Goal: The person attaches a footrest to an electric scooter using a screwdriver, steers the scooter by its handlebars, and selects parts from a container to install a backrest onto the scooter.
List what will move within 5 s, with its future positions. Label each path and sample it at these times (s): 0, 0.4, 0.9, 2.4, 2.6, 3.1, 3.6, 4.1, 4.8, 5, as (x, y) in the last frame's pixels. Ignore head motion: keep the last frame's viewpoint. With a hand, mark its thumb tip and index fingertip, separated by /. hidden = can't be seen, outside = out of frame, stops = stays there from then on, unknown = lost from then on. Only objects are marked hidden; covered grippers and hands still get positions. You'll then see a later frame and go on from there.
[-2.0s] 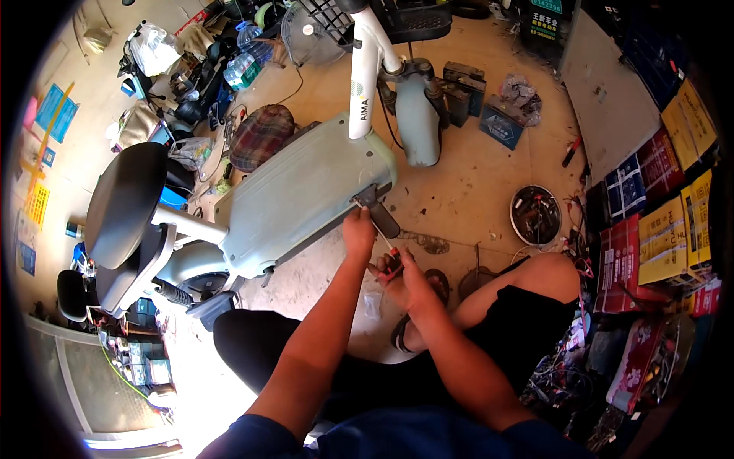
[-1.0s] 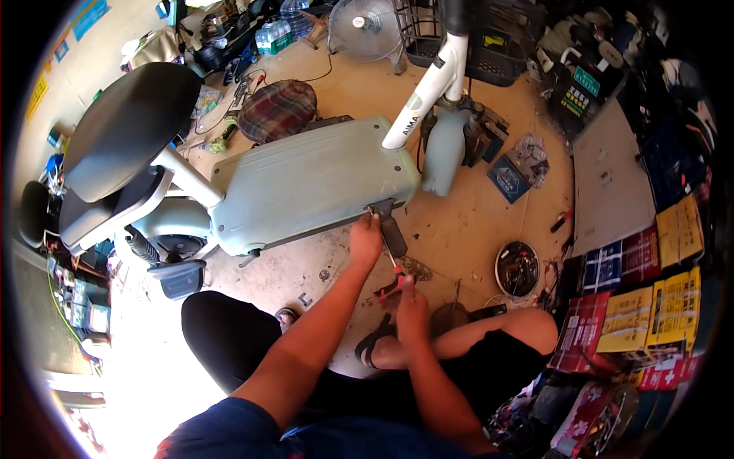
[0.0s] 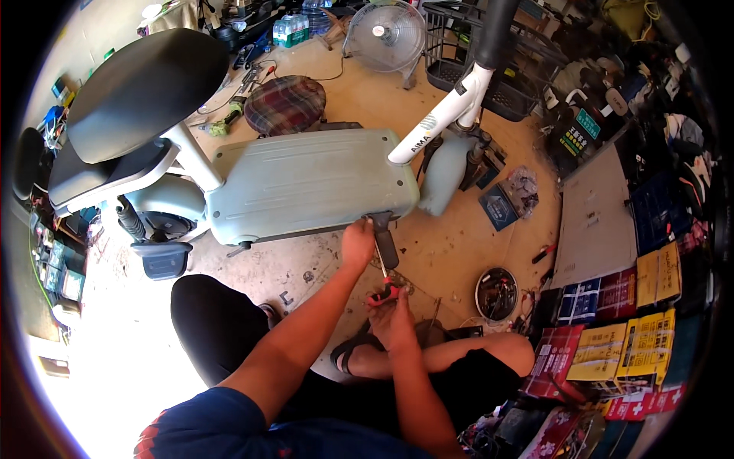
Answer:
left hand: (370, 220)/(368, 228) (367, 222)/(367, 231) (372, 222)/(370, 229) (366, 228)/(366, 239) (369, 229)/(366, 240) (369, 227)/(367, 238) (367, 226)/(365, 237) (371, 225)/(368, 235) (367, 275)/(372, 282) (367, 283)/(368, 284)
right hand: (405, 289)/(380, 288) (373, 294)/(391, 282) (399, 290)/(380, 289) (394, 289)/(374, 291) (402, 292)/(378, 292) (398, 288)/(380, 287) (404, 292)/(382, 293) (393, 287)/(380, 295) (390, 288)/(388, 289) (389, 292)/(397, 282)

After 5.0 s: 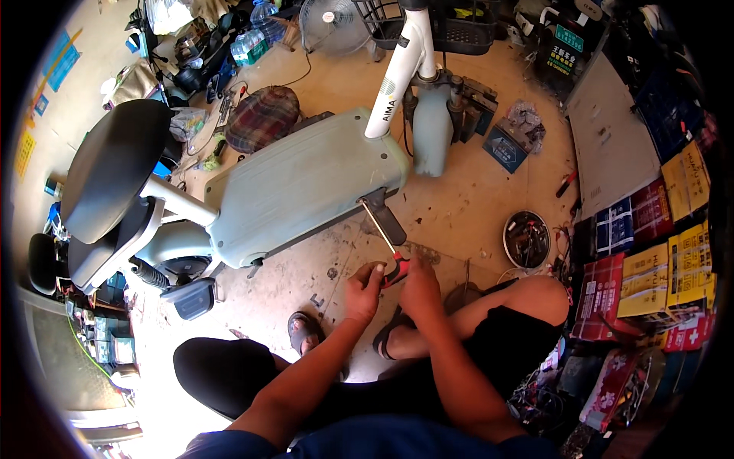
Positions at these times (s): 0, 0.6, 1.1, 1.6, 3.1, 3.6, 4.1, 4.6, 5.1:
red T-handle screwdriver: (393, 250) (389, 245) (384, 237) (387, 246) (426, 228) (398, 238) (394, 239) (397, 228) (396, 233)
black folding footrest: (387, 220) (387, 220) (387, 220) (387, 220) (382, 216) (355, 211) stops
left hand: (380, 266)/(384, 266) (397, 273)/(395, 272) (425, 269)/(419, 272) (376, 257)/(378, 270) (402, 224)/(398, 238) (348, 220)/(338, 227) (389, 215)/(393, 213) (389, 211)/(398, 210) (407, 269)/(411, 261)
right hand: (407, 269)/(413, 256) (398, 276)/(403, 263) (399, 270)/(399, 260) (393, 277)/(397, 257) (424, 252)/(430, 237) (399, 257)/(404, 244) (394, 257)/(398, 242) (408, 248)/(409, 230) (404, 245)/(405, 237)

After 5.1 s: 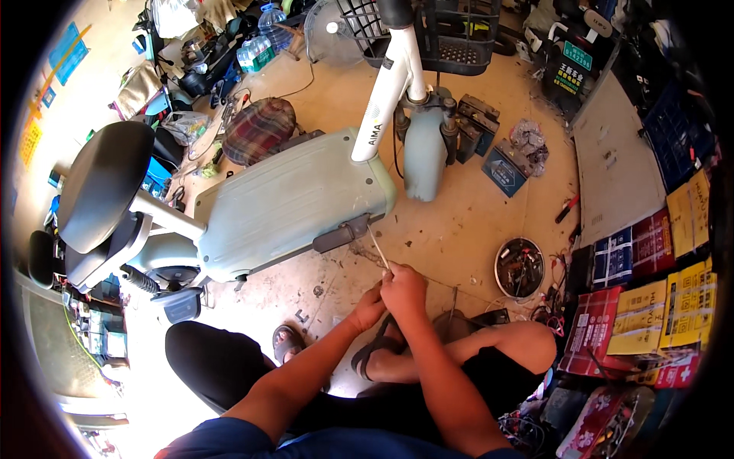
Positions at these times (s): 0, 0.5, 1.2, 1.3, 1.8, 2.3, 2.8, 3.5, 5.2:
red T-handle screwdriver: (382, 257) (377, 255) (374, 252) (375, 253) (380, 274) (315, 353) (303, 357) (224, 359) hidden
left hand: (391, 294)/(396, 285) (407, 309)/(415, 285) (393, 305)/(382, 303) (396, 301)/(385, 299) (384, 328)/(372, 324) (298, 367)/(298, 361) (300, 386)/(302, 379) (241, 334)/(241, 327) unknown
right hand: (387, 271)/(389, 262) (382, 278)/(386, 272) (380, 263)/(385, 268) (380, 262)/(384, 267) (379, 280)/(392, 277) (326, 236)/(327, 238) (300, 260)/(310, 264) (249, 315)/(252, 325) unknown

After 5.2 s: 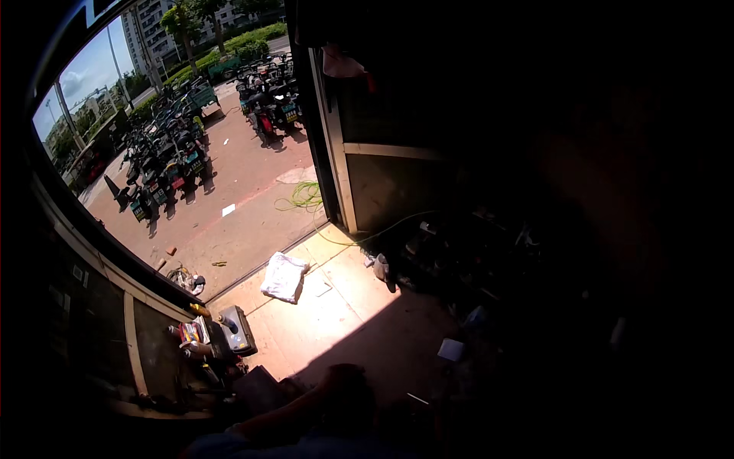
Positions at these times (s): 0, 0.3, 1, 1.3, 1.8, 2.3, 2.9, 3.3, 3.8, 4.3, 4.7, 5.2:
red T-handle screwdriver: (417, 398) (444, 373) hidden hidden hidden hidden hidden hidden hidden hidden hidden hidden
left hand: (362, 373)/(364, 374) (353, 340)/(354, 338) (448, 343)/(448, 347) (456, 352)/(456, 356) (508, 282)/(508, 286) (556, 245)/(547, 245) (554, 254)/(547, 252) (549, 252)/(541, 248) (549, 243)/(544, 241) (465, 292)/(463, 290) (499, 340)/(497, 339) (512, 357)/(510, 357)
right hand: (433, 403)/(436, 401) (459, 381)/(462, 376) (445, 365)/(460, 363) (464, 342)/(467, 344) (446, 399)/(465, 405) (452, 403)/(460, 417) (443, 405)/(460, 418) (451, 400)/(467, 410) (464, 395)/(469, 408) (449, 398)/(437, 397) (451, 387)/(444, 384) (453, 388)/(446, 386)

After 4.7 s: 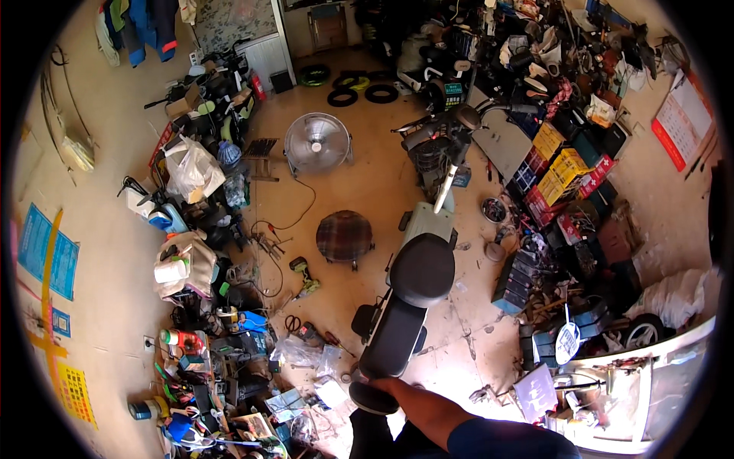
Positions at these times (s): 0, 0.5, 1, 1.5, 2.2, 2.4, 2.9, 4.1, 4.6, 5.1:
pale green electric scooter: (427, 235) (429, 234) (443, 238) (468, 251) (487, 255) (492, 250) (492, 249) (487, 255) stops
black folding footrest: (453, 239) (453, 236) (470, 232) (493, 242) (523, 233) (523, 227) (522, 229) (541, 203) stops
left hand: (291, 403)/(292, 405) (288, 375)/(289, 377) (289, 394)/(291, 394) (283, 405)/(287, 403) (463, 170)/(451, 155) (454, 153)/(448, 142) (447, 151)/(439, 146) (456, 149)/(449, 148) stops
right hand: (361, 380)/(365, 383) (361, 379)/(365, 381) (401, 388)/(403, 385) (478, 413)/(478, 409) (509, 424)/(526, 421) (516, 429)/(516, 448) (512, 431)/(515, 447) (567, 172)/(569, 160) (562, 169)/(561, 168) (562, 169)/(560, 168)

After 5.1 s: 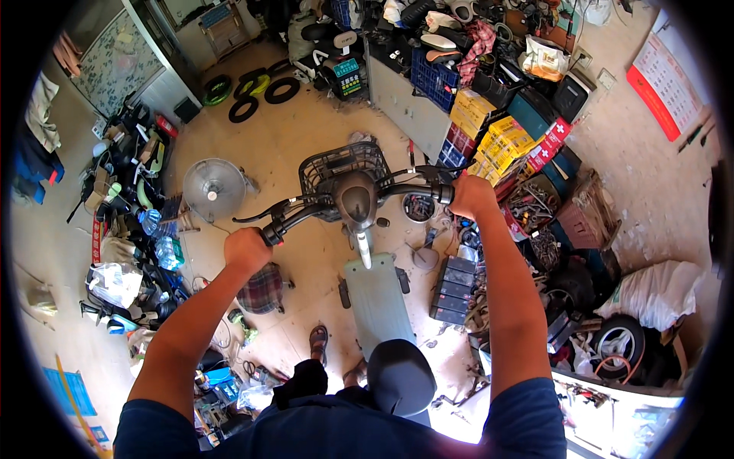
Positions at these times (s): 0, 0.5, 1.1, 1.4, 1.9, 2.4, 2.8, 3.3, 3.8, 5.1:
pale green electric scooter: (378, 303) (373, 292) (347, 239) (342, 233) (340, 230) (341, 233) (340, 229) (341, 230) (342, 235) (375, 312)
left hand: (267, 244)/(260, 243) (271, 245)/(264, 243) (267, 279)/(261, 265) (269, 284)/(263, 274) (269, 282)/(257, 267) (269, 291)/(257, 285) (263, 279)/(251, 272) (270, 284)/(253, 273) (268, 278)/(259, 268) (269, 245)/(259, 242)
right hand: (459, 201)/(459, 195) (462, 202)/(461, 194) (398, 181)/(409, 173) (389, 171)/(394, 167) (390, 171)/(394, 172) (391, 174)/(396, 177) (393, 172)/(397, 176) (386, 167)/(391, 169) (389, 168)/(394, 168) (457, 195)/(455, 190)

